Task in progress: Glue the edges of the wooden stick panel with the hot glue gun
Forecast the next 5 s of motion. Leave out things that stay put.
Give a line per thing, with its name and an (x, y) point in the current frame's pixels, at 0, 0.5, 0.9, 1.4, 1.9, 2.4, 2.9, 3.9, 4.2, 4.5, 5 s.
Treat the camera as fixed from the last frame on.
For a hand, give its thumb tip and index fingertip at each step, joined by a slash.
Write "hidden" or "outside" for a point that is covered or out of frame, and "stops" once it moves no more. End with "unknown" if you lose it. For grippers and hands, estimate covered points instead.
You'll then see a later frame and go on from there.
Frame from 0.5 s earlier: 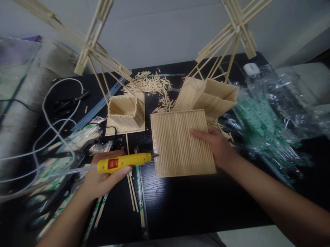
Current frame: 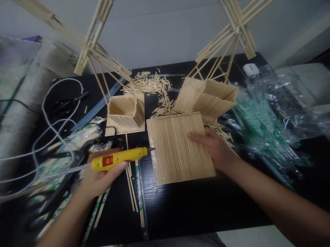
yellow hot glue gun: (120, 157) (112, 152) (108, 149) (109, 151) (120, 159) (128, 168) (126, 167) (106, 151) stops
square wooden stick panel: (180, 148) (180, 155) (179, 163) (179, 163) (181, 158) (183, 147) (184, 146) (177, 155) (176, 154) (176, 154) (177, 159)
left hand: (128, 159)/(119, 170) (118, 153)/(122, 157) (115, 151)/(121, 152) (116, 152)/(122, 155) (126, 163)/(131, 167) (135, 173)/(131, 179) (133, 172)/(130, 178) (113, 152)/(117, 155) (113, 151)/(117, 156) (112, 152)/(114, 156) (112, 154)/(119, 157)
right hand: (183, 136)/(186, 138) (182, 141)/(184, 142) (181, 145)/(183, 145) (182, 144)/(182, 146) (183, 141)/(186, 139) (185, 133)/(187, 134) (186, 132)/(186, 133) (181, 142)/(184, 148) (180, 146)/(183, 149) (181, 144)/(182, 149) (182, 145)/(183, 149)

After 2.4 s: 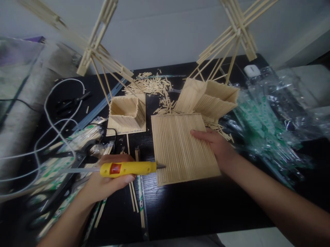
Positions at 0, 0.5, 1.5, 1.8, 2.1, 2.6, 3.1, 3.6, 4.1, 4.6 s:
yellow hot glue gun: (129, 168) (127, 167) (107, 151) (106, 151) (105, 151) (107, 151) (116, 159) (108, 152) (104, 152) (109, 152)
square wooden stick panel: (184, 148) (185, 146) (178, 155) (177, 155) (177, 155) (178, 160) (181, 157) (177, 160) stops
left hand: (136, 174)/(132, 179) (134, 172)/(131, 178) (114, 152)/(118, 155) (114, 151)/(118, 156) (113, 152)/(115, 156) (113, 154)/(120, 157) (121, 163)/(124, 168) (115, 156)/(121, 157) (112, 156)/(120, 157) (116, 155)/(124, 157)
right hand: (186, 133)/(188, 135) (187, 132)/(187, 134) (182, 143)/(185, 149) (181, 147)/(184, 150) (182, 145)/(183, 150) (183, 145)/(184, 150) (186, 140)/(186, 143) (184, 146)/(185, 151) (182, 147)/(185, 153) (183, 148)/(187, 150)

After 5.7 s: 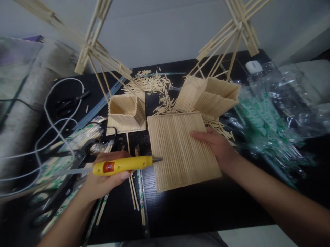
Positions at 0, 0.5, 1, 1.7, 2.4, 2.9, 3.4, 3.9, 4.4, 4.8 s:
yellow hot glue gun: (124, 165) (127, 169) (126, 168) (122, 160) (127, 162) (130, 162) (129, 161) (126, 157) (123, 154) (119, 152)
square wooden stick panel: (182, 150) (184, 145) (184, 143) (181, 152) (184, 140) (184, 140) (182, 144) (181, 147) (179, 151) (179, 154)
left hand: (131, 170)/(132, 176) (133, 177)/(130, 181) (132, 177)/(130, 180) (128, 165)/(131, 167) (133, 166)/(129, 171) (136, 167)/(127, 173) (136, 164)/(126, 171) (134, 160)/(123, 169) (129, 156)/(119, 167) (126, 152)/(118, 165)
right hand: (186, 134)/(187, 135) (188, 130)/(187, 132) (187, 130)/(188, 131) (184, 137)/(186, 136) (187, 126)/(189, 128) (186, 127)/(189, 130) (184, 131)/(188, 134) (181, 136)/(186, 137) (181, 141)/(184, 140) (180, 143)/(183, 143)

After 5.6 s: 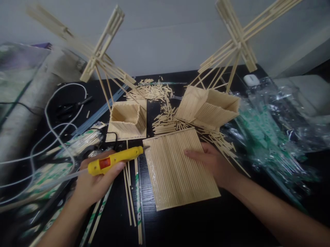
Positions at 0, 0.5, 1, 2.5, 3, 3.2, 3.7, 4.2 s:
yellow hot glue gun: (117, 159) (113, 156) (112, 156) (130, 173) (126, 167) (122, 161) (124, 170) (127, 173)
square wooden stick panel: (179, 167) (180, 169) (181, 176) (186, 154) (185, 157) (183, 160) (185, 152) (186, 150)
left hand: (124, 158)/(119, 168) (119, 157)/(119, 160) (120, 156)/(124, 163) (136, 178)/(136, 183) (132, 173)/(134, 175) (128, 166)/(131, 167) (132, 173)/(127, 181) (134, 177)/(126, 183)
right hand: (181, 155)/(184, 156) (180, 155)/(182, 157) (182, 156)/(184, 156) (189, 142)/(191, 142) (189, 143)/(191, 144) (188, 146)/(189, 146) (189, 138)/(190, 144) (190, 137)/(191, 140)

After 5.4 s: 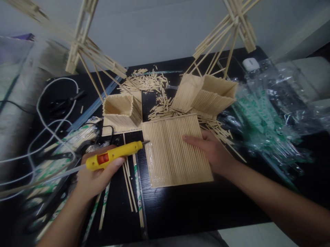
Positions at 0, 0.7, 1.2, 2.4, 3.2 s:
yellow hot glue gun: hidden (119, 155) (125, 164) (122, 161) (109, 153)
square wooden stick panel: (176, 150) (178, 151) (181, 144) (181, 143) (176, 161)
right hand: (177, 140)/(184, 144) (182, 134)/(182, 135) (183, 130)/(185, 132) (184, 131)/(185, 131) (180, 145)/(183, 144)

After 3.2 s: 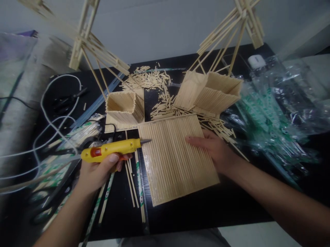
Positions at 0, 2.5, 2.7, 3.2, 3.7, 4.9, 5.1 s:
yellow hot glue gun: (111, 149) hidden (120, 157) (125, 163) (126, 165) (121, 152) (118, 150)
square wooden stick panel: (178, 158) (179, 146) (180, 145) (181, 141) (183, 138) (181, 147) (179, 151)
right hand: (182, 142)/(185, 142) (182, 138)/(186, 141) (183, 137)/(186, 139) (186, 131)/(189, 136) (187, 127)/(190, 130) (185, 131)/(186, 133) (183, 136)/(184, 137)

